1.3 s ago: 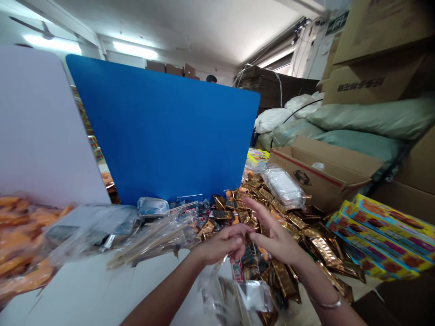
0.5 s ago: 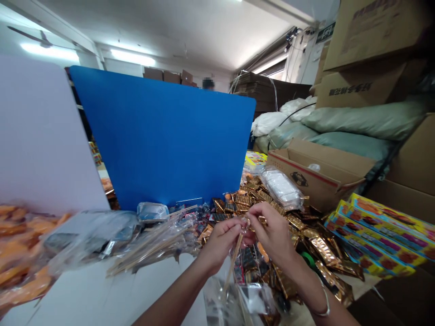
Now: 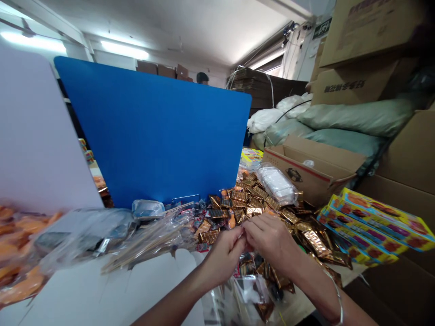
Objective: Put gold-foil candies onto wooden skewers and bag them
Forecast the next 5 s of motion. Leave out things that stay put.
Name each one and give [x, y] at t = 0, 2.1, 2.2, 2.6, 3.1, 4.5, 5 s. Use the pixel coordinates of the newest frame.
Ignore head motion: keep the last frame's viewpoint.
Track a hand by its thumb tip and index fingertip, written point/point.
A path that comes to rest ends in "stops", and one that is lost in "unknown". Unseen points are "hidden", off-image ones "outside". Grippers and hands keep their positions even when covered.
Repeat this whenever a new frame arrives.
bunch of wooden skewers: [230, 276] [159, 231] [160, 231] hidden hidden hidden hidden
narrow clear plastic bag: [228, 282] [158, 229] [159, 229] hidden hidden hidden hidden
bunch of wooden skewers: hidden hidden hidden [234, 241] [294, 257] [300, 275] [297, 251]
narrow clear plastic bag: hidden hidden hidden hidden [250, 292] [245, 278] [249, 275]
left hand: [252, 238]/[254, 246] [176, 217]/[175, 206] [180, 213]/[177, 203] [205, 212]/[205, 207] [257, 283]/[254, 275] [252, 253]/[254, 264] [253, 252]/[253, 264]

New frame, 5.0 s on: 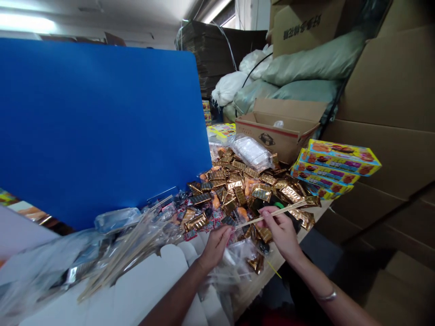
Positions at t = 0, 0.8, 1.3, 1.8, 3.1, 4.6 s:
bunch of wooden skewers: [268, 216] [270, 203] [246, 216] [232, 233] [226, 252] [172, 225]
narrow clear plastic bag: [231, 251] [228, 248] [234, 246] [230, 253] [228, 266] [172, 227]
left hand: [231, 229]/[234, 239] [232, 238]/[227, 213] [236, 229]/[238, 240] [239, 233]/[244, 233] [235, 234]/[238, 246] [200, 215]/[201, 219]
right hand: [263, 212]/[259, 212] [252, 202]/[253, 205] [257, 202]/[254, 188] [238, 217]/[239, 220] [236, 229]/[235, 235] [235, 225]/[235, 232]

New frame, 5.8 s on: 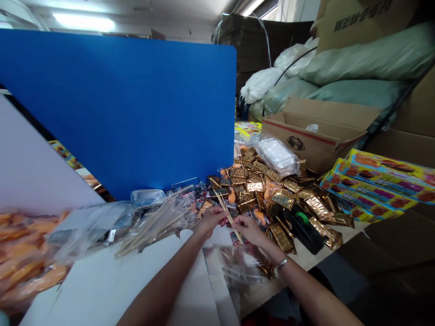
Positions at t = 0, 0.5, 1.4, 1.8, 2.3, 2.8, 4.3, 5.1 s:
bunch of wooden skewers: [228, 216] [237, 213] [299, 231] [294, 230] [279, 241] [297, 228] [294, 223] [282, 223]
left hand: [231, 212]/[228, 217] [233, 214]/[232, 210] [259, 249]/[256, 248] [260, 237]/[256, 246] [266, 243]/[264, 247] [263, 232]/[258, 243] [261, 224]/[255, 237] [266, 230]/[264, 222]
right hand: [231, 225]/[234, 230] [239, 220]/[241, 226] [297, 236]/[292, 234] [292, 232]/[288, 234] [272, 240]/[275, 246] [292, 227]/[289, 229] [288, 221]/[285, 221] [265, 231]/[262, 228]

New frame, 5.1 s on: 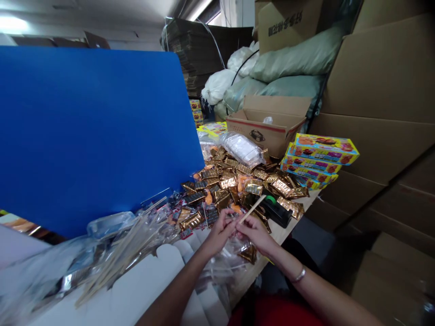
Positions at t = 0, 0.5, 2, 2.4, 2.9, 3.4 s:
bunch of wooden skewers: [250, 212] [248, 201] [231, 256] [231, 267] [225, 243] [203, 244]
narrow clear plastic bag: [228, 248] [222, 249] [228, 265] [228, 268] [223, 254] [204, 250]
left hand: [237, 223]/[235, 216] [234, 223]/[238, 229] [240, 228]/[245, 239] [246, 231]/[247, 228] [237, 225]/[239, 223] [219, 219]/[220, 225]
right hand: [235, 224]/[235, 222] [255, 184]/[257, 179] [248, 215]/[246, 219] [242, 216]/[240, 215] [240, 236]/[235, 228] [242, 227]/[242, 231]

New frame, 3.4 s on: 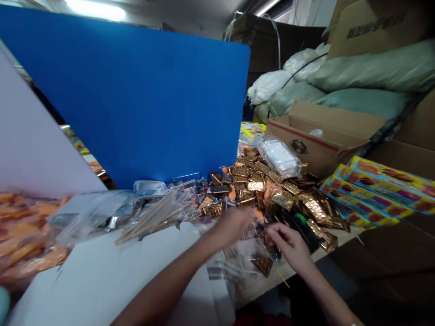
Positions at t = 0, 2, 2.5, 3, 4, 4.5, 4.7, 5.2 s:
bunch of wooden skewers: hidden hidden [252, 220] [269, 205] [228, 241] [222, 242] [212, 236] [226, 219]
left hand: [248, 216]/[247, 222] [241, 233]/[237, 233] [244, 269]/[249, 269] [245, 250]/[246, 246] [213, 240]/[215, 235] [187, 215]/[182, 222] [186, 213]/[181, 220] [209, 219]/[208, 221]

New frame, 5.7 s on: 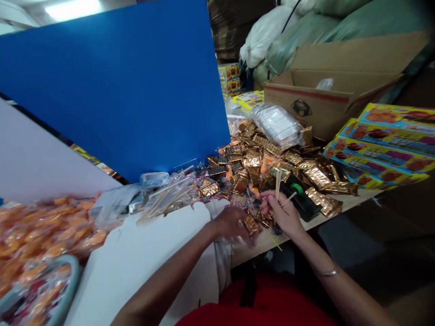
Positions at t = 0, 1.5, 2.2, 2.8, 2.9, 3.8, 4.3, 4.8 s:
bunch of wooden skewers: [278, 190] [271, 200] [306, 222] [254, 201] [254, 200] [256, 200] [251, 200] [258, 189]
narrow clear plastic bag: [243, 237] [242, 225] [240, 228] [241, 229] [241, 229] [239, 234] [237, 241] [236, 239]
left hand: [243, 231]/[242, 224] [241, 211]/[241, 218] [227, 202]/[236, 205] [229, 204]/[234, 216] [229, 205]/[235, 216] [238, 208]/[240, 219] [229, 209]/[230, 221] [230, 203]/[233, 216]
right hand: [268, 199]/[261, 199] [258, 207]/[252, 209] [280, 225]/[281, 231] [256, 198]/[261, 203] [254, 199]/[258, 203] [262, 185]/[265, 186] [265, 185]/[265, 184] [268, 179]/[267, 177]

